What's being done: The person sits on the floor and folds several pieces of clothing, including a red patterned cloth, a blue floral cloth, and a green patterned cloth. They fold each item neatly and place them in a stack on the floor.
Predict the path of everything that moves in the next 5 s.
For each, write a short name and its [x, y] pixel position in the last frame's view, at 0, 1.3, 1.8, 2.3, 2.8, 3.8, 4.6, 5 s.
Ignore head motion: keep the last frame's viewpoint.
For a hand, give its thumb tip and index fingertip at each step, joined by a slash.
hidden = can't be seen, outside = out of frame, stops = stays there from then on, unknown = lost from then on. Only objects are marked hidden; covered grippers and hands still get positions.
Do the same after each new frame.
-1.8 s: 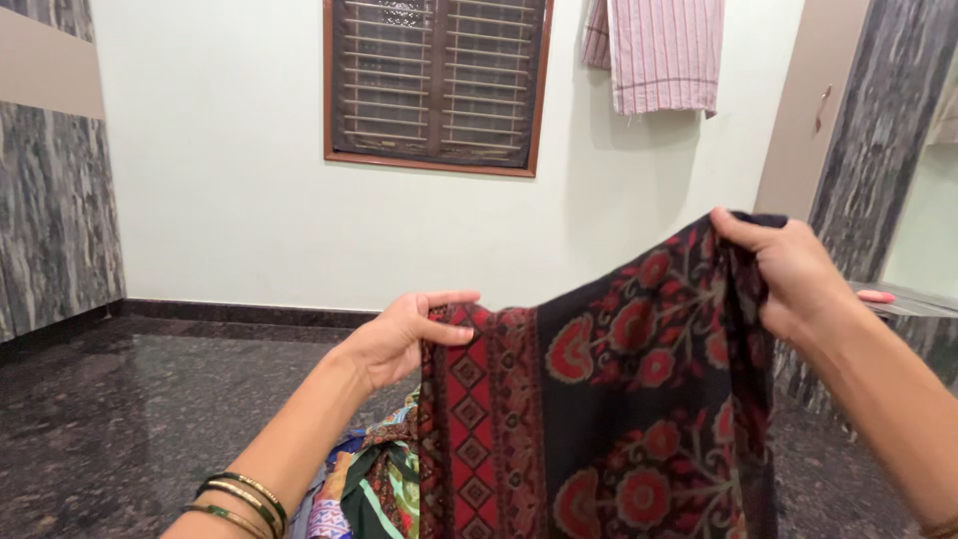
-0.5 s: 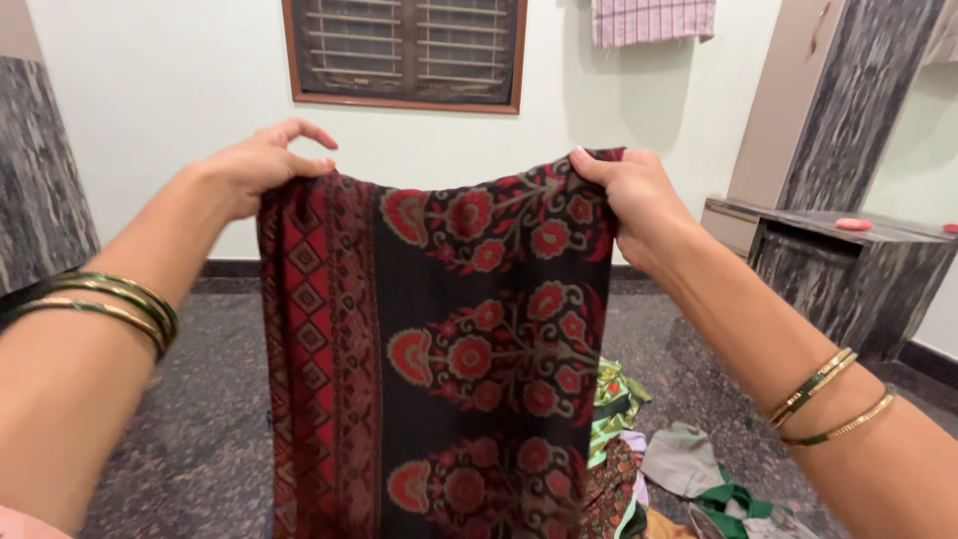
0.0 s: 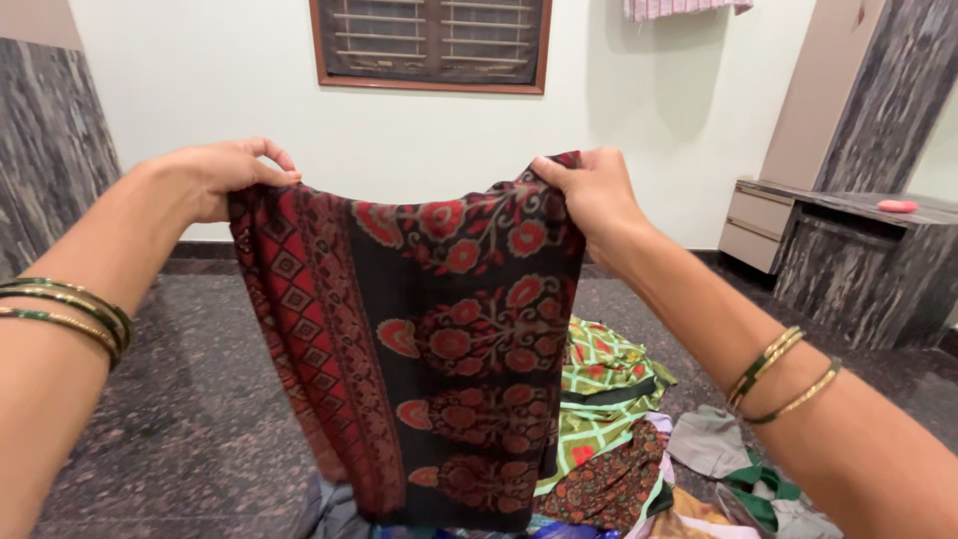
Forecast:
red and black patterned cloth: [427, 344] [428, 359] [406, 323] [281, 409] [151, 386] [215, 538] outside outside
blue-grey garment: [332, 509] [332, 509] [332, 509] [332, 509] [332, 509] [332, 509] [332, 509] [321, 460]
left hand: [297, 177]/[295, 171] [306, 163]/[342, 161] [225, 169]/[234, 154] [121, 214]/[132, 204] outside outside outside outside
right hand: [534, 161]/[532, 182] [580, 239]/[588, 202] [548, 137]/[544, 124] [393, 206]/[403, 204] [297, 359]/[298, 355] outside outside [386, 532]/[385, 488]

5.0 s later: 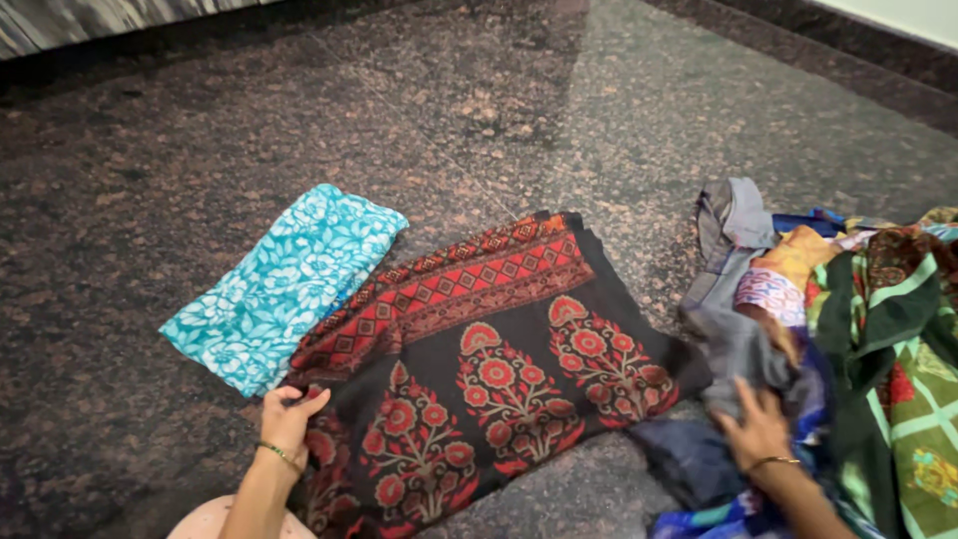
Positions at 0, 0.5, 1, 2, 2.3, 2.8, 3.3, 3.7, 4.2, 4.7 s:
red and black patterned cloth: [479, 367] [478, 356] [491, 368] [522, 371] [530, 362] [525, 349] [537, 369] [518, 368] [520, 375] [527, 375]
blue-grey garment: [729, 307] [711, 283] [711, 283] [711, 283] [711, 283] [711, 283] [737, 278] [734, 321] stops
left hand: [326, 392]/[299, 388] [336, 355]/[295, 354] [343, 354]/[358, 293] [414, 326]/[416, 296] [410, 316]/[406, 281] [445, 322]/[442, 282] [435, 323]/[429, 287] [533, 425]/[530, 371] [374, 447]/[346, 438] [416, 438]/[404, 377]
right hand: [711, 407]/[738, 367] [703, 357]/[729, 353] [649, 370]/[659, 361] [652, 306]/[640, 282] [654, 273]/[657, 265] [544, 344]/[534, 306] [774, 383]/[790, 374] [675, 384]/[712, 390] [699, 432]/[684, 412] [708, 412]/[693, 416]

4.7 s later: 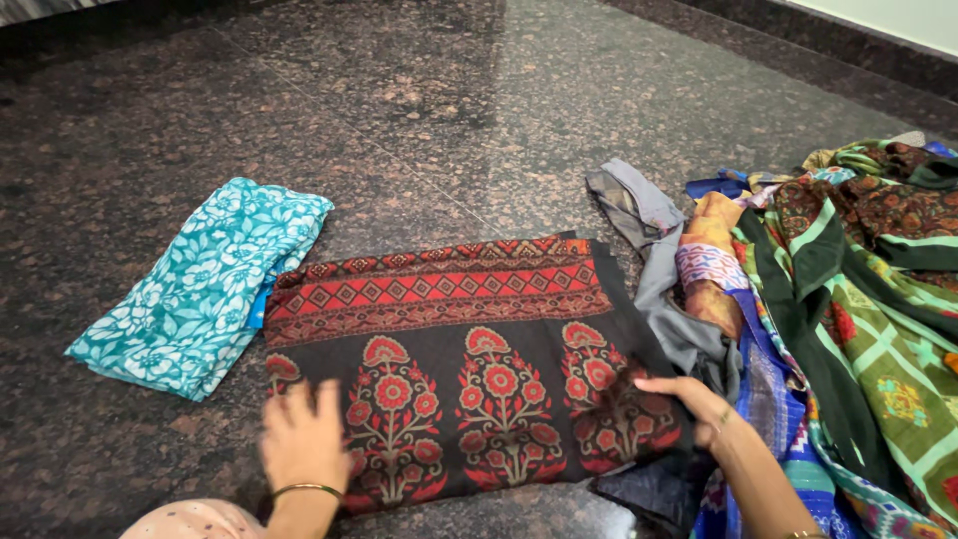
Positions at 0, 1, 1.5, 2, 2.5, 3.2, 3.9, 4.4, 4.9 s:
red and black patterned cloth: [464, 367] [406, 383] [412, 380] [428, 367] [466, 361] [425, 328] [418, 326] [432, 312] [432, 312]
left hand: [348, 447]/[330, 382] [386, 417]/[374, 414] [315, 397]/[256, 397] [379, 353]/[361, 317] [536, 428]/[484, 380] [343, 409]/[358, 384] [325, 381]/[323, 367] [369, 388]/[362, 349] [546, 394]/[543, 355]
right hand: [642, 385]/[631, 391] [431, 390]/[449, 372] [443, 388]/[451, 338] [442, 394]/[448, 344] [467, 412]/[475, 383] [507, 413]/[506, 405] [530, 342]/[552, 322] [483, 381]/[499, 332] [746, 464]/[766, 437]

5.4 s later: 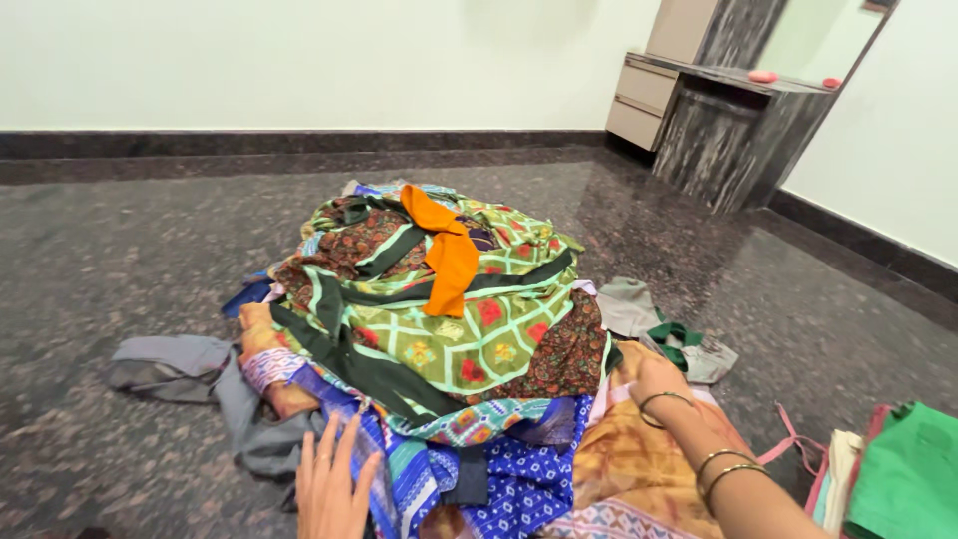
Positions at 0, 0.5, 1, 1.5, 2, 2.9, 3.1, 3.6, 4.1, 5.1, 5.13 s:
orange blouse: [448, 250] [448, 250] [430, 288] [429, 314] [421, 314] stops
grey and green blouse: [666, 334] [666, 334] [666, 334] [666, 334] [666, 334] [548, 312] [530, 342] outside [261, 503] outside outside
left hand: [378, 459]/[356, 417] [385, 425]/[371, 377] [383, 433]/[369, 392] [405, 422]/[377, 401] [586, 405]/[574, 365] [536, 369]/[492, 334] [453, 407]/[422, 385] outside/[67, 516] [163, 473]/[204, 429] outside outside
right hand: [626, 372]/[635, 371] [460, 332]/[453, 323] [439, 420]/[421, 408] [452, 426]/[441, 410] [719, 364]/[711, 358] [528, 355]/[537, 331] [468, 394]/[454, 375] outside [306, 271]/[306, 234] [387, 470]/[383, 465] [393, 463]/[389, 457]

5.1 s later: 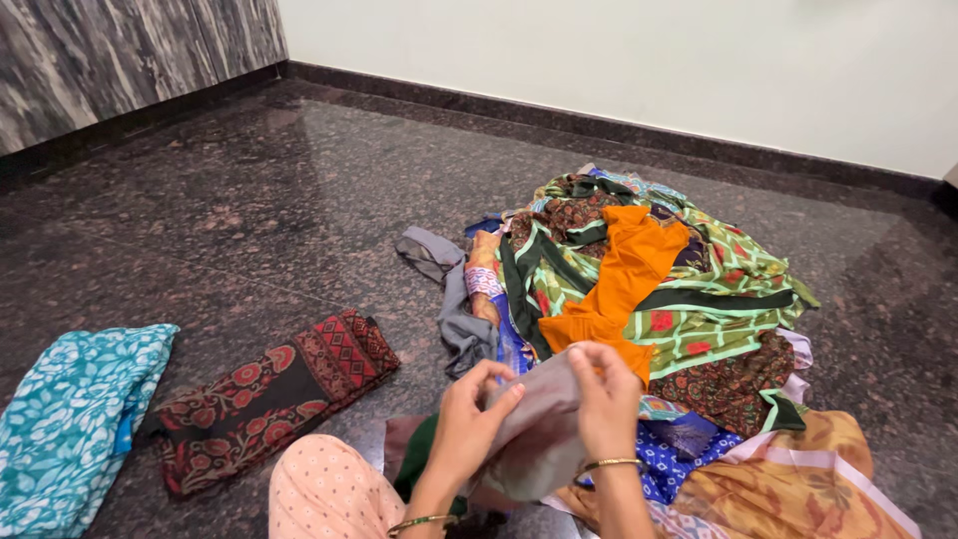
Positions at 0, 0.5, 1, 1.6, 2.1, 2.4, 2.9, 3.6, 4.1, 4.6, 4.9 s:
grey and green blouse: [516, 439] [549, 398] [533, 407] [514, 480] [516, 477] [519, 462] [556, 423] [536, 483] [540, 429] [514, 456] [505, 458]
left hand: [520, 392]/[510, 387] [413, 401]/[406, 361] [436, 427]/[442, 417] [523, 440]/[530, 435] [509, 414]/[517, 420] [507, 406]/[501, 384] [489, 453]/[474, 457] [517, 397]/[546, 369] [532, 377]/[526, 345] [512, 355]/[511, 358] [521, 364]/[509, 359]
right hand: [576, 356]/[574, 354] [677, 340]/[679, 338] [628, 338]/[629, 335] [552, 411]/[543, 384] [543, 421]/[534, 382] [536, 398]/[533, 401] [607, 359]/[610, 355] [518, 410]/[528, 399] [573, 357]/[561, 349] [520, 377]/[519, 365] [517, 385]/[517, 379]

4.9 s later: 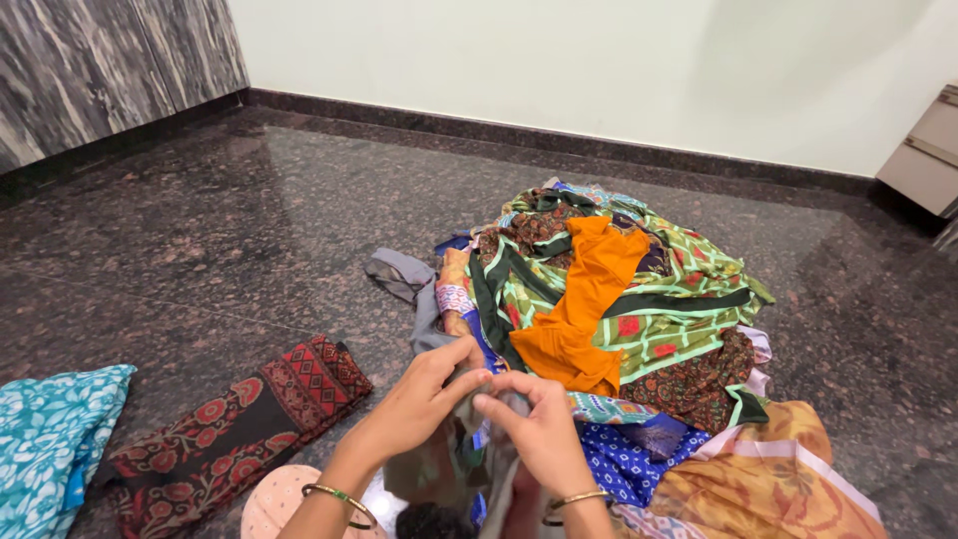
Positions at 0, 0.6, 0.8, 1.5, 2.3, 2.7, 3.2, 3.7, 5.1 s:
grey and green blouse: [472, 472] [458, 412] [464, 423] [499, 445] [495, 446] [492, 442] [495, 440] [491, 417] [426, 444]
left hand: [482, 377]/[471, 373] [389, 329]/[394, 337] [380, 311]/[372, 330] [502, 361]/[502, 364] [502, 386]/[512, 376] [497, 377]/[501, 374] [490, 384]/[489, 374] [433, 405]/[420, 393] [349, 473]/[364, 452]
right hand: [481, 398]/[481, 392] [558, 395]/[554, 388] [592, 351]/[587, 354] [526, 368]/[513, 374] [508, 396]/[522, 388] [510, 385]/[519, 380] [510, 397]/[516, 379] [557, 378]/[565, 368] [438, 535]/[444, 514]

